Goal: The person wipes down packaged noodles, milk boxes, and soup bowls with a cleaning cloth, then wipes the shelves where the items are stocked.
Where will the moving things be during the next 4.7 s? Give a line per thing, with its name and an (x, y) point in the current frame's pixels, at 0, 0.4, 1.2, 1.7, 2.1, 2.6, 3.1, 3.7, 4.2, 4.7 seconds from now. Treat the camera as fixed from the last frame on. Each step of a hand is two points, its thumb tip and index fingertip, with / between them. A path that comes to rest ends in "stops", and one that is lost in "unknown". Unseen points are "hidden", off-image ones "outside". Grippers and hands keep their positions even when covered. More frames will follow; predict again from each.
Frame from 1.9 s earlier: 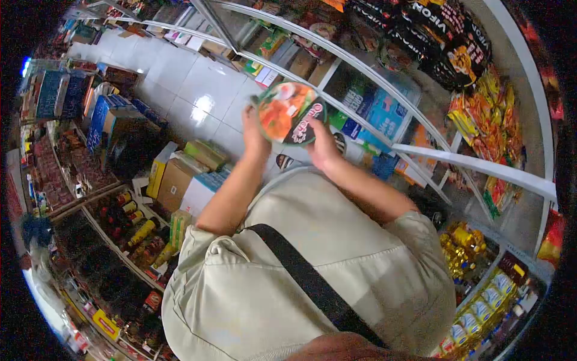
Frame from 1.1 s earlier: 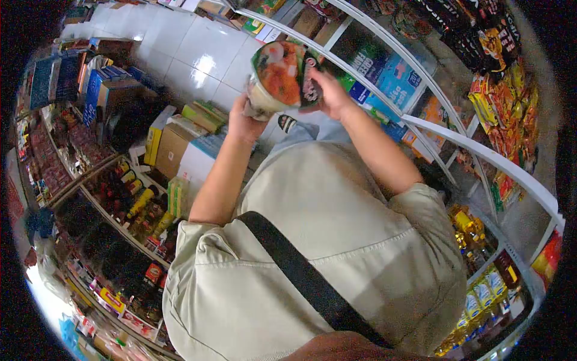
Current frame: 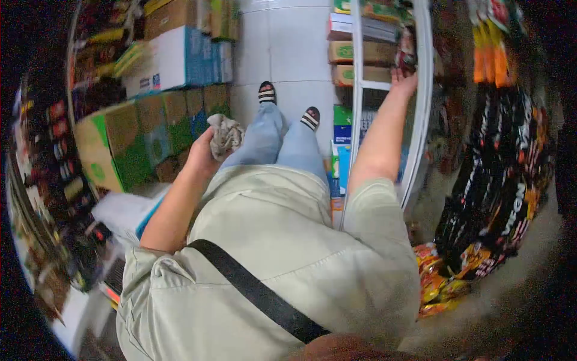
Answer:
grey cleaning cloth: (225, 135) (203, 173) (128, 184) (88, 191) (78, 224) (76, 238) (76, 216) (159, 300) (199, 310) (197, 258)
dark red Pho Bo noodle packet: (406, 50) (356, 63) (97, 242) (99, 238) (91, 253) (95, 252) (90, 253) (164, 329) (182, 343) (162, 354)
left hand: (214, 127)/(227, 125) (188, 167)/(202, 162) (118, 235)/(117, 218) (106, 243)/(101, 228) (102, 250)/(100, 243) (105, 246)/(98, 236) (112, 249)/(104, 233) (185, 299)/(174, 289) (197, 300)/(200, 295) (228, 265)/(225, 259)
right hand: (419, 71)/(412, 69) (393, 59)/(401, 57) (144, 221)/(131, 210) (88, 190)/(78, 185) (88, 223)/(80, 226) (82, 236)/(75, 240) (80, 210)/(71, 215) (156, 289)/(157, 302) (190, 295)/(198, 309) (201, 259)/(207, 266)

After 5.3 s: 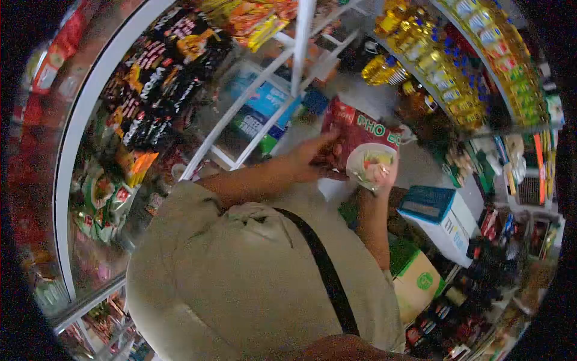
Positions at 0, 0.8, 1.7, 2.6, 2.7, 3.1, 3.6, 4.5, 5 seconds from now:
grey cleaning cloth: (405, 135) hidden (267, 220) (257, 224) (256, 224) (252, 226) (283, 244) (277, 251) (272, 257)
dark red Pho Bo noodle packet: (361, 144) (311, 123) (274, 202) (158, 180) (159, 178) (163, 184) stops
green Pho Chay noodle packet: (101, 200) (101, 200) (101, 200) (101, 200) (101, 200) (101, 200) (101, 200) (237, 252) (245, 266)
left hand: (332, 130)/(342, 142) (310, 114)/(313, 112) (271, 200)/(276, 203) (179, 161)/(188, 159) (183, 162)/(193, 162) (242, 205)/(258, 216) (109, 196)/(124, 184) (232, 276)/(238, 259) (222, 241)/(234, 229)
right hand: (396, 154)/(379, 146) (345, 146)/(350, 137) (305, 198)/(310, 189) (302, 264)/(297, 260) (297, 264)/(295, 262) (250, 238)/(252, 225) (286, 243)/(293, 232) (264, 278)/(266, 262) (273, 277)/(276, 269)

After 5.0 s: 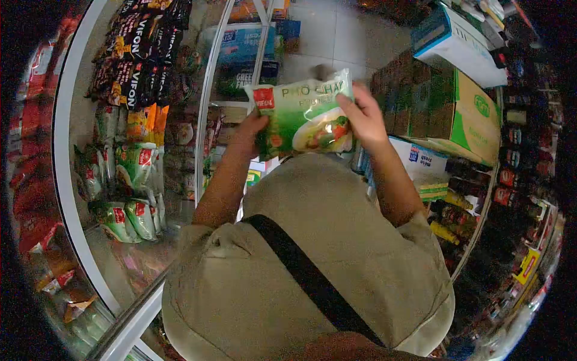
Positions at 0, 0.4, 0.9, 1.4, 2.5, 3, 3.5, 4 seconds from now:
grey cleaning cloth: (325, 72) (303, 142) (309, 107) (313, 88) (357, 82) (319, 84) (321, 79) (302, 63)
green Pho Chay noodle packet: (305, 116) (303, 96) (289, 96) (296, 97) (305, 82) (297, 86) (293, 96) (276, 80)
left hand: (266, 110)/(274, 103) (264, 110)/(285, 101) (264, 108)/(284, 106) (284, 109)/(289, 99) (275, 84)/(295, 79) (291, 91)/(307, 86) (290, 102)/(308, 96) (288, 98)/(307, 95)
right hand: (341, 96)/(338, 89) (298, 143)/(289, 129) (305, 121)/(299, 106) (300, 108)/(300, 78) (354, 73)/(352, 63) (316, 80)/(311, 62) (315, 83)/(313, 68) (298, 89)/(292, 74)

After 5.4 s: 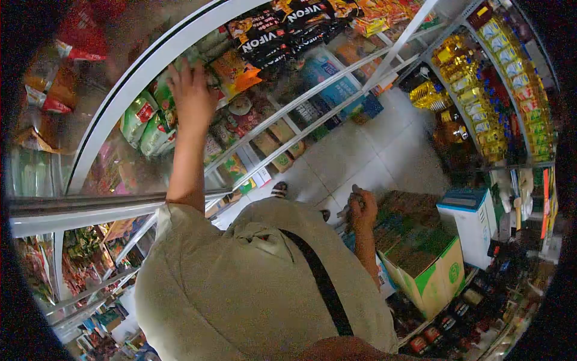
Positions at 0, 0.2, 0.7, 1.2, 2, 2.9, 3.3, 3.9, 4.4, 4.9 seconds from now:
grey cleaning cloth: (352, 206) (354, 209) (355, 214) (356, 198) (324, 172) (231, 198) (247, 150) (301, 81) (281, 81) (293, 134)
green Pho Chay noodle packet: (173, 86) (185, 91) stops
yellow-orange noodle packet: (232, 70) (235, 67) (243, 73) (310, 134) (299, 155) (229, 215) (235, 178) (264, 72) (240, 73) (238, 79)
left hand: (209, 86)/(201, 63) (246, 92)/(244, 70) (256, 77)/(252, 74) (319, 126)/(323, 126) (295, 149)/(297, 150) (217, 223)/(225, 208) (210, 183)/(219, 170) (251, 91)/(259, 88) (229, 85)/(232, 84) (252, 135)/(255, 137)
right hand: (352, 198)/(357, 192) (355, 202)/(360, 196) (358, 207)/(361, 201) (357, 197)/(361, 188) (308, 195)/(318, 171) (235, 223)/(228, 213) (241, 157)/(242, 149) (282, 80)/(281, 73) (267, 81)/(267, 74) (279, 135)/(276, 131)

